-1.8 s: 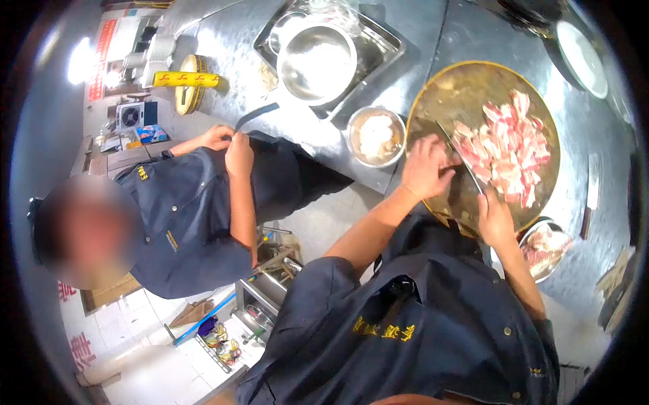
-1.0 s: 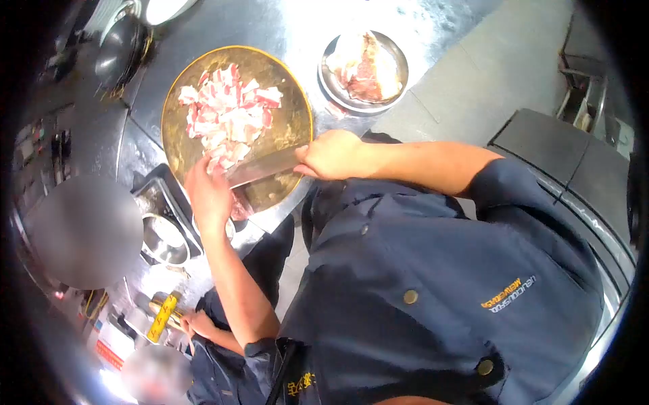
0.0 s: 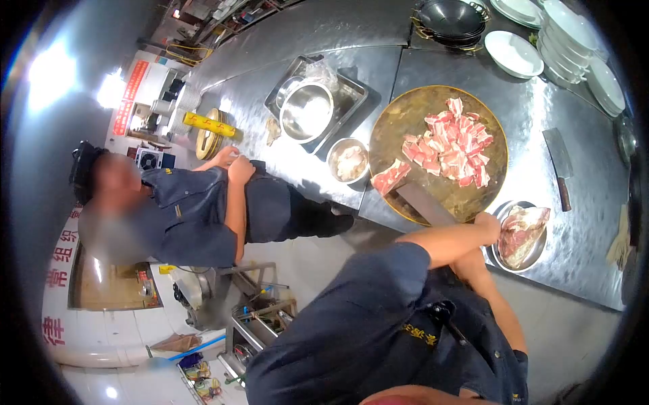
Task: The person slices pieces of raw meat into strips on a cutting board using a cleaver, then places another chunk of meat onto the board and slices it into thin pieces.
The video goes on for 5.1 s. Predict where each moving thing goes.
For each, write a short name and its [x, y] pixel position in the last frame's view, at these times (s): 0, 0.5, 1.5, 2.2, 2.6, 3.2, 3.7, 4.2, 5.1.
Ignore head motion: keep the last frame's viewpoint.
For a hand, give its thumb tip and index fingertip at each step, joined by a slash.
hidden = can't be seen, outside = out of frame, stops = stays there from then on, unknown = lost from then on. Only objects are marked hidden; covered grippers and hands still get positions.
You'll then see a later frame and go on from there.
cleaver with a steel blade: [427, 206] [433, 197] [424, 182] [416, 179] [397, 162] [411, 178] [411, 177] [411, 178] [403, 174]
left hand: [487, 238]/[488, 234] [360, 119]/[360, 105] [386, 172]/[374, 162] [406, 185]/[410, 178] [404, 185]/[406, 180] [404, 183]/[408, 175] [406, 186]/[405, 180] [408, 185]/[405, 178] [401, 185]/[401, 184]
right hand: [449, 253]/[452, 239] [455, 233]/[461, 229] [448, 206]/[450, 209] [441, 206]/[449, 206] [423, 187]/[428, 184] [432, 201]/[441, 201] [431, 199]/[440, 198] [431, 199]/[439, 200] [425, 196]/[433, 195]

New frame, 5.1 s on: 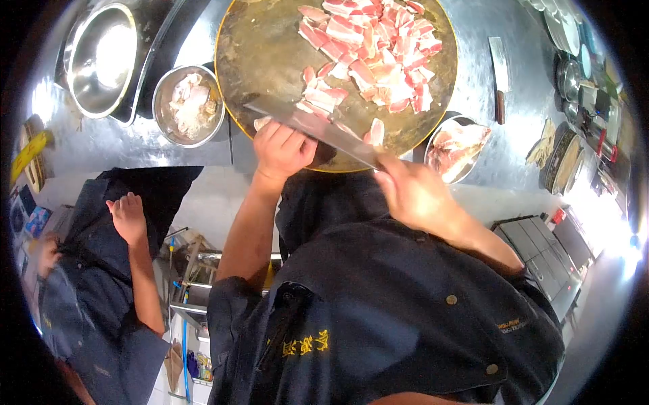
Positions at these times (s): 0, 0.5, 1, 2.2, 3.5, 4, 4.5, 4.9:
cleaver with a steel blade: [316, 129] [320, 129] [327, 134] [271, 102] [273, 109] [356, 149] [410, 152] [383, 168]
chunk of streaky raw pork: [266, 124] [266, 123] [266, 123] [265, 122] hidden [286, 130] [259, 101] [301, 140]
left hand: [304, 132]/[305, 132] [300, 130]/[304, 130] [300, 132]/[302, 132] [298, 129]/[300, 133] [292, 128]/[296, 132] [301, 134]/[287, 114] [287, 107]/[267, 92] [320, 155]/[316, 137]
right hand: [376, 177]/[382, 164] [375, 173]/[374, 157] [377, 173]/[384, 165] [327, 138]/[338, 133] [328, 143]/[339, 141] [404, 189]/[402, 181] [436, 196]/[437, 194] [417, 198]/[410, 190]

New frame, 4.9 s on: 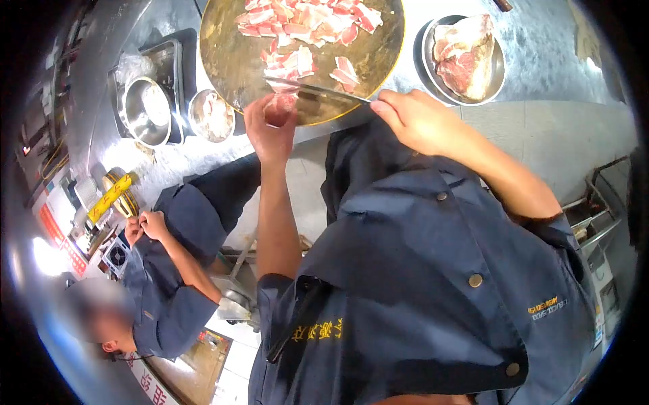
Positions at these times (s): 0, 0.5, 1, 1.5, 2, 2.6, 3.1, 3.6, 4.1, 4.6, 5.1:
cleaver with a steel blade: [319, 91] [326, 94] [331, 95] [314, 97] [309, 88] [371, 69] [323, 79] [346, 76] [307, 88] [284, 69] [250, 88]
chunk of streaky raw pork: [281, 106] [246, 105] [234, 93] [234, 93] [234, 93] [234, 93] [234, 93] [234, 93] [225, 103] [270, 85] [268, 93]
small fatty pork slice: hidden hidden hidden [281, 92] [249, 117] [297, 74] [293, 99] hidden hidden hidden hidden
left hand: [294, 111]/[275, 97] [255, 108]/[237, 101] [283, 97]/[274, 92] [281, 107]/[279, 95] [250, 120]/[249, 119] [301, 73]/[288, 67] [299, 101]/[292, 95] [248, 87]/[226, 74] [229, 105]/[214, 101] [279, 95]/[272, 87] [278, 96]/[273, 85]
right hand: [376, 105]/[384, 106] [381, 118]/[389, 121] [379, 135]/[391, 141] [367, 124]/[379, 128] [366, 106]/[377, 107] [421, 109]/[425, 114] [377, 98]/[386, 100] [408, 106]/[416, 110] [366, 100]/[381, 95] [336, 91]/[353, 88] [297, 101]/[320, 91]

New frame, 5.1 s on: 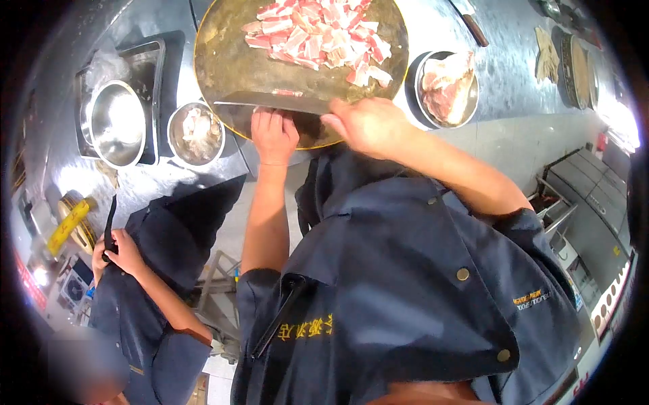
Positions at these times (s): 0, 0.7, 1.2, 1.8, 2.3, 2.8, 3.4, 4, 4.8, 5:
cleaver with a steel blade: [276, 102] [295, 102] [277, 100] [247, 92] [241, 93] [242, 93] [257, 100] [261, 88] [239, 98] [249, 103]
left hand: [286, 114]/[284, 102] [283, 113]/[283, 106] [286, 112]/[284, 108] [287, 108]/[282, 108] [290, 109]/[282, 112] [283, 110]/[279, 110] stops
right hand: [331, 122]/[348, 114] [346, 122]/[363, 119] [327, 117]/[341, 115] [288, 107]/[300, 103] [285, 110]/[292, 104] [289, 111]/[291, 103] [310, 117]/[319, 115] [311, 97]/[315, 92] [288, 114]/[303, 112] [298, 118]/[313, 115]

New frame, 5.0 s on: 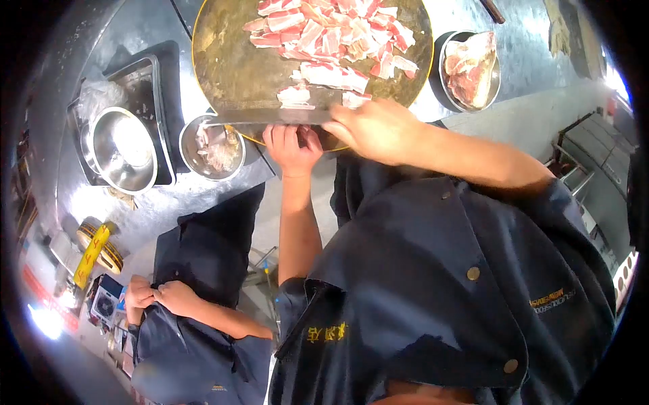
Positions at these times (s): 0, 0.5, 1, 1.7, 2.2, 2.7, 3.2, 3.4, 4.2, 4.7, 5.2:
cleaver with a steel blade: [272, 117] [266, 120] [263, 122] [289, 124] [254, 120] [312, 90] [394, 55] [405, 79] [366, 101] [350, 112] [335, 132]
pale fatty pork strip: hidden hidden hidden hidden hidden hidden [314, 95] [304, 94] [284, 112] [282, 129] [280, 142]
left hand: [304, 125]/[299, 120] [306, 124]/[297, 117] [308, 122]/[296, 119] [306, 124]/[292, 119] [304, 122]/[283, 123] [298, 113]/[288, 94] [320, 101]/[315, 81] [299, 106]/[291, 89] [290, 117]/[282, 108] [283, 137]/[281, 132] [283, 152]/[281, 151]
right hand: [331, 130]/[344, 122] [326, 132]/[341, 125] [321, 133]/[337, 123] [346, 137]/[361, 131] [307, 132]/[320, 125] [352, 99]/[358, 96] [449, 97]/[438, 97] [453, 113]/[447, 118] [416, 123]/[413, 127] [403, 127]/[400, 128] [388, 139]/[393, 138]

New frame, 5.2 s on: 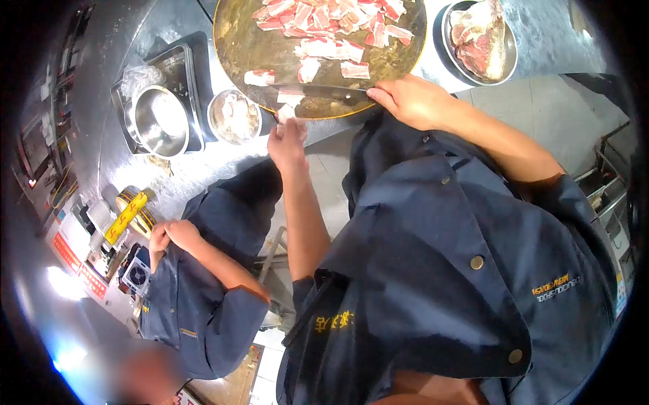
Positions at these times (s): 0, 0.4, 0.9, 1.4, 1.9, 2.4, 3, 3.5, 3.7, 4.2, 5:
cleaver with a steel blade: [320, 92] [327, 36] [338, 73] [332, 73] [370, 74] [352, 46] [307, 43] [306, 69] [308, 63] [299, 64] [278, 58]
chunk of streaky raw pork: [260, 78] [260, 78] [260, 78] [260, 78] [261, 80] [261, 84] [240, 97] [295, 79] [299, 79] [296, 67] [290, 74]
pale fatty pork strip: [287, 109] [269, 94] [289, 91] [304, 107] hidden hidden hidden hidden hidden hidden hidden
left hand: [289, 118]/[289, 118] [266, 96]/[267, 81] [299, 87]/[288, 82] [301, 106]/[298, 99] [268, 78]/[263, 74] [268, 92]/[255, 81] [254, 94]/[229, 82] [305, 86]/[294, 75] [307, 85]/[296, 71] [299, 74]/[302, 80] [302, 76]/[295, 62]
right hand: [371, 96]/[384, 99] [388, 55]/[393, 58] [392, 88]/[400, 93] [378, 85]/[386, 89] [426, 87]/[434, 87] [409, 68]/[422, 61] [357, 56]/[373, 59] [353, 76]/[369, 75] [356, 73]/[369, 71] [349, 77]/[367, 77] [326, 75]/[344, 71]

